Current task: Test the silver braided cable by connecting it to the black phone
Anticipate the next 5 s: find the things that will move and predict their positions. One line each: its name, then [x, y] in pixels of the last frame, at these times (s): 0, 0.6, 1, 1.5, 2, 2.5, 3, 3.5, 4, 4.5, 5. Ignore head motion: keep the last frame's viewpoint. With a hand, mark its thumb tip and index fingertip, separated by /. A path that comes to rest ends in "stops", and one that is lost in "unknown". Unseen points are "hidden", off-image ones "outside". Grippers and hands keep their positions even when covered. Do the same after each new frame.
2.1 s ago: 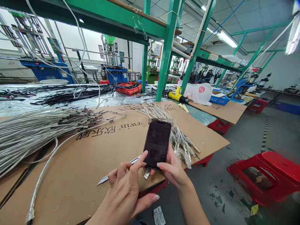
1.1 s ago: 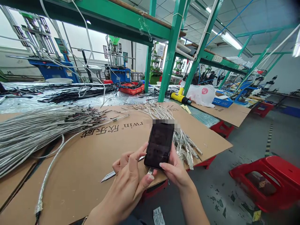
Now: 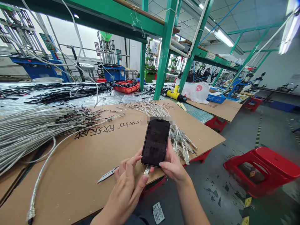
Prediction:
left hand: [141, 171]/[143, 158] [140, 171]/[142, 158] [141, 172]/[144, 159] [142, 173]/[145, 160] [144, 176]/[149, 171] [142, 176]/[146, 175] [146, 174]/[146, 157] [144, 177]/[145, 160] [141, 182]/[142, 165] [139, 183]/[138, 170] [146, 176]/[143, 159]
right hand: [157, 165]/[158, 134] [158, 162]/[159, 134] [159, 163]/[159, 134] [159, 154]/[160, 132] [157, 161]/[160, 132] [156, 157]/[161, 133] [155, 160]/[160, 133] [154, 159]/[160, 133] [157, 150]/[162, 131] [153, 154]/[162, 131] [155, 159]/[161, 131]

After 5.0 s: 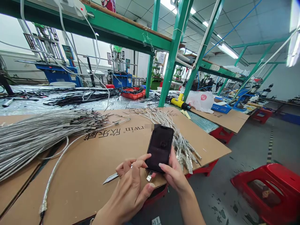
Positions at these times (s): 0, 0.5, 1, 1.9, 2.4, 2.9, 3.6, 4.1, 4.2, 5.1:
left hand: [151, 179]/[149, 163] [149, 175]/[147, 165] [151, 180]/[150, 169] [157, 180]/[159, 159] [162, 180]/[162, 158] [150, 174]/[152, 162] [147, 171]/[149, 161] [146, 172]/[148, 171] [148, 173]/[151, 165] [142, 176]/[144, 173]

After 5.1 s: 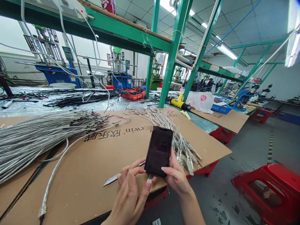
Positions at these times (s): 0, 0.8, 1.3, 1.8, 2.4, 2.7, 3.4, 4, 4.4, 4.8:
left hand: [143, 178]/[145, 175] [144, 178]/[146, 173] [143, 179]/[146, 175] [149, 173]/[150, 160] [146, 174]/[147, 165] [146, 174]/[147, 161] [145, 175]/[145, 165] [144, 177]/[144, 184] [147, 178]/[151, 166] [147, 176]/[151, 166]
right hand: [161, 168]/[165, 139] [162, 167]/[166, 140] [163, 158]/[166, 140] [161, 165]/[164, 139] [160, 170]/[164, 141] stops

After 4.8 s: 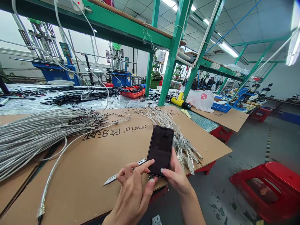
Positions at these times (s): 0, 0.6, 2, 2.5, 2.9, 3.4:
left hand: [147, 176]/[151, 165] [146, 176]/[148, 162] [144, 176]/[149, 161] [142, 179]/[146, 170] [142, 180]/[149, 168] [144, 178]/[149, 163]
right hand: [162, 169]/[164, 139] [162, 171]/[165, 139] [163, 167]/[167, 138] [162, 167]/[165, 139] [165, 157]/[167, 138] [162, 166]/[165, 138]

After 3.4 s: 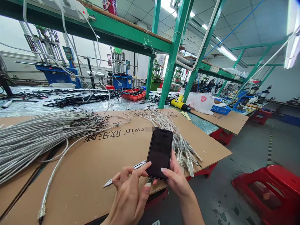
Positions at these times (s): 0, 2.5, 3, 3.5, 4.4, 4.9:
left hand: [144, 180]/[149, 164] [139, 160]/[145, 152] unknown
right hand: [162, 168]/[165, 140] [162, 174]/[163, 142] [162, 175]/[166, 143] [162, 173]/[165, 143] [164, 171]/[165, 145] [174, 157]/[164, 140]

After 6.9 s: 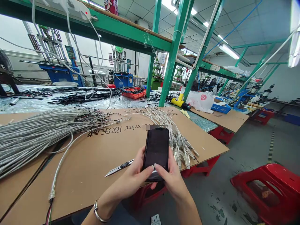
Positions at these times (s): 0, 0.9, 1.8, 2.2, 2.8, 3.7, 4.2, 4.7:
left hand: [155, 164]/[156, 146] [151, 169]/[151, 145] [149, 160]/[152, 144] [148, 161]/[152, 145] [153, 160]/[153, 144] [153, 165]/[152, 145] [146, 176]/[153, 147] [154, 173]/[154, 144]
right hand: [156, 163]/[163, 140] [155, 175]/[157, 141] [152, 167]/[160, 140] [153, 169]/[160, 140] [155, 170]/[160, 143] [161, 158]/[160, 142] [157, 175]/[158, 142] [159, 162]/[162, 142]

